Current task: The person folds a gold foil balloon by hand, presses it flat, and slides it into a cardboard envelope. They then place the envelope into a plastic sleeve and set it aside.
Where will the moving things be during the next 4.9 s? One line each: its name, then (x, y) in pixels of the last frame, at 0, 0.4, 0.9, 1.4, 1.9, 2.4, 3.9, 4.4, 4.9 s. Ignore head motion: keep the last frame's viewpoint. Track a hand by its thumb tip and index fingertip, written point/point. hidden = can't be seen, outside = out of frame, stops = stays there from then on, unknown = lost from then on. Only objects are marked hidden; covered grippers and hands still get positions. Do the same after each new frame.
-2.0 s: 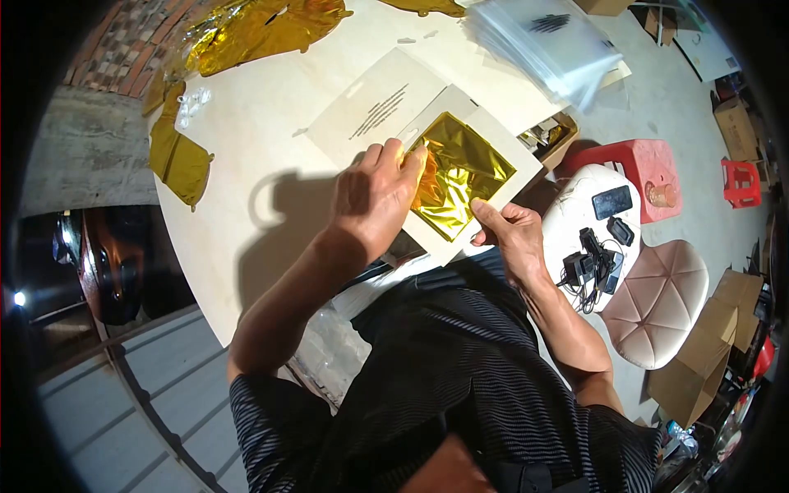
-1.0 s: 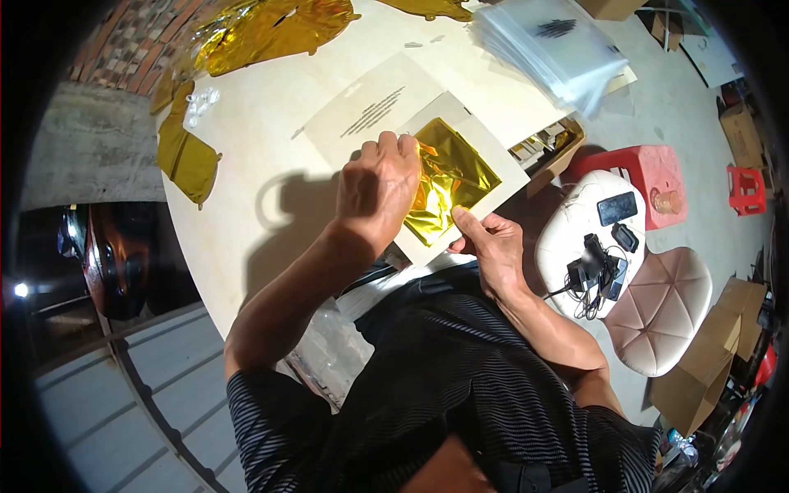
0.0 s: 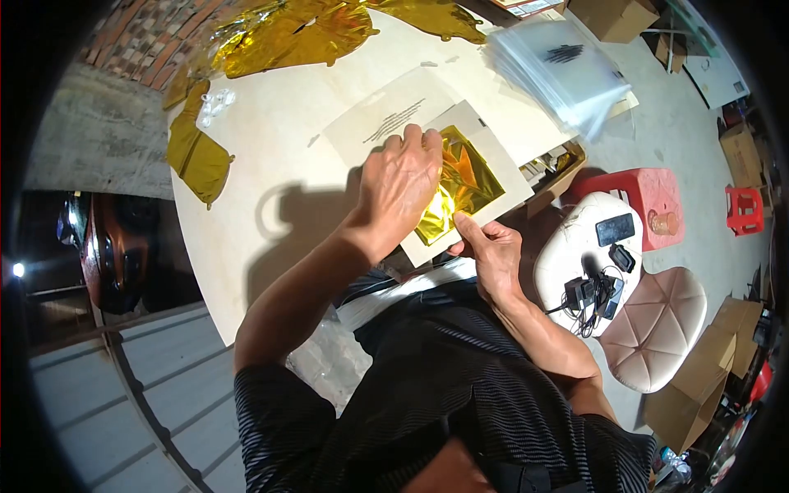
cardboard envelope with folded gold foil balloon: (449, 182) (448, 182) (458, 170) (447, 172) (449, 174) (442, 190) (422, 198) stops
clear plastic sleeve with printed warning: (403, 134) (410, 132) (426, 125) (422, 137) (424, 142) (423, 161) (420, 187) (416, 201) (420, 201)
left hand: (423, 163)/(423, 153) (456, 163)/(455, 148) (434, 181)/(435, 167) (465, 159)/(474, 143) (444, 177)/(456, 148) (435, 185)/(460, 159) (418, 247)/(438, 248) (416, 263)/(419, 259) (416, 259)/(427, 256)
right hand: (458, 216)/(450, 225) (463, 215)/(455, 225) (477, 203)/(471, 215) (464, 209)/(458, 220) (467, 205)/(461, 213) (486, 218)/(475, 208) (460, 245)/(458, 236) (454, 254)/(445, 257) (452, 252)/(445, 255)

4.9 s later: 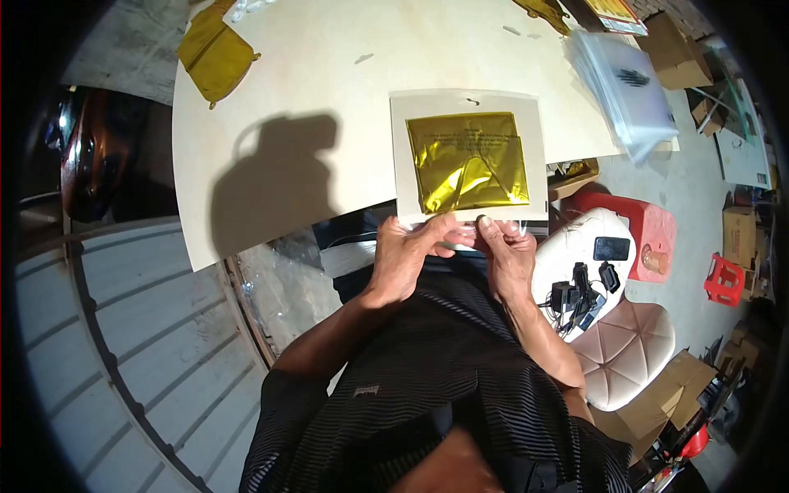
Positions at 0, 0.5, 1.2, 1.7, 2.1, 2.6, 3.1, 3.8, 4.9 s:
cardboard envelope with folded gold foil balloon: (467, 160) (464, 158) (458, 156) (448, 153) (444, 149) (440, 140) (428, 128) (395, 86) (391, 94)
clear plastic sleeve with printed warning: (467, 158) (462, 155) (457, 154) (448, 151) (444, 147) (440, 139) (426, 128) (397, 89) (393, 99)
left hand: (448, 216)/(457, 217) (420, 82)/(415, 82) (450, 66)/(453, 82) (422, 71)/(432, 78) (407, 61)/(424, 73) (400, 76)/(402, 82) (401, 62)/(395, 73) (423, 131)/(416, 71) (419, 126)/(408, 76)
right hand: (484, 220)/(475, 221) (491, 214)/(482, 214) (497, 204)/(493, 210) (487, 205)/(482, 207) (478, 206)/(479, 205) (474, 191)/(474, 194) (463, 167)/(454, 179) (551, 36)/(550, 43) outside

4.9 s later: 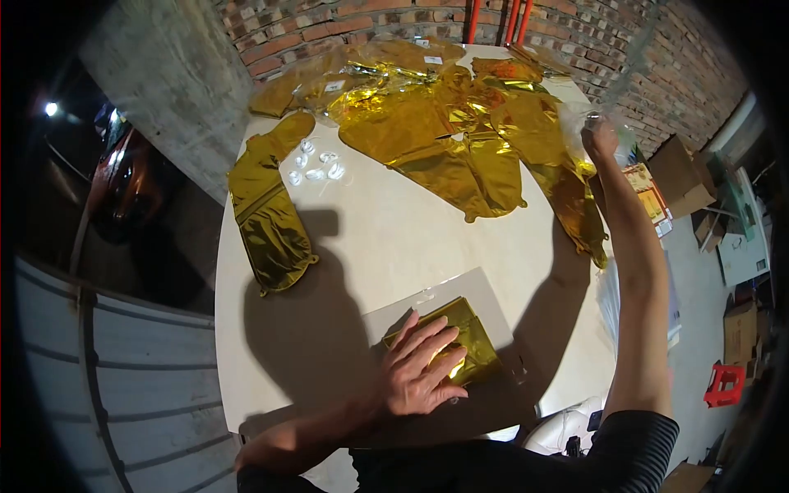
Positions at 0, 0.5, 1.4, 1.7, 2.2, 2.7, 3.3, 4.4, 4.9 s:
cardboard envelope with folded gold foil balloon: (440, 344) (440, 344) (440, 344) (440, 344) (440, 344) (440, 344) (440, 344) (444, 362) (446, 384)
clear plastic sleeve with printed warning: (440, 346) (440, 346) (440, 346) (440, 346) (440, 346) (440, 346) (440, 346) (444, 364) (446, 385)
thin clear plastic straw: hidden (564, 289) (516, 362) (518, 375) hidden hidden hidden hidden hidden
left hand: (463, 396)/(463, 352) (453, 377)/(452, 345) (476, 369)/(486, 334) (477, 375)/(491, 338) unknown
right hand: (586, 125)/(588, 122) (576, 298)/(576, 291) (524, 376)/(525, 366) (524, 391)/(533, 378) (520, 375)/(524, 370) (538, 415)/(519, 412) (518, 386)/(523, 379) (563, 415)/(566, 407) (531, 443)/(537, 426)

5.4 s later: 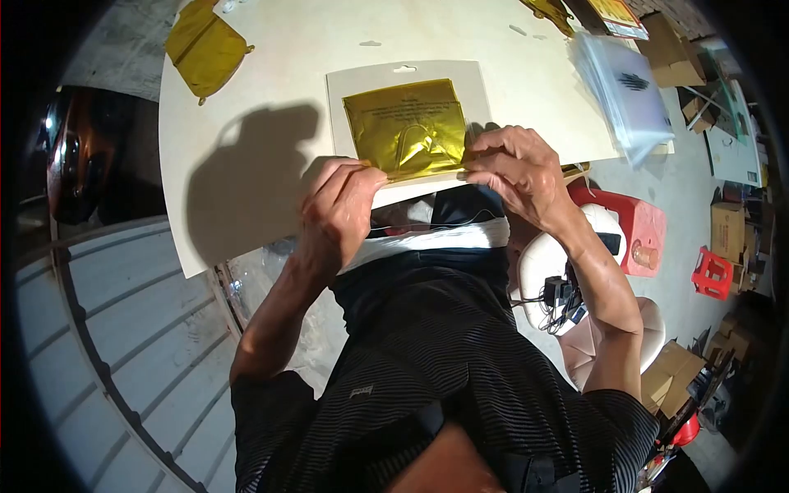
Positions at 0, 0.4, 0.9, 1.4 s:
cardboard envelope with folded gold foil balloon: (406, 128) (400, 119) (392, 114) (395, 113)
clear plastic sleeve with printed warning: (406, 127) (400, 118) (392, 112) (395, 112)
left hand: (372, 182)/(379, 175) (375, 162)/(375, 156) (373, 232)/(366, 160) (374, 240)/(366, 162)
right hand: (474, 181)/(474, 165) (471, 144)/(494, 129) (474, 131)/(501, 125) (437, 50)/(456, 38)

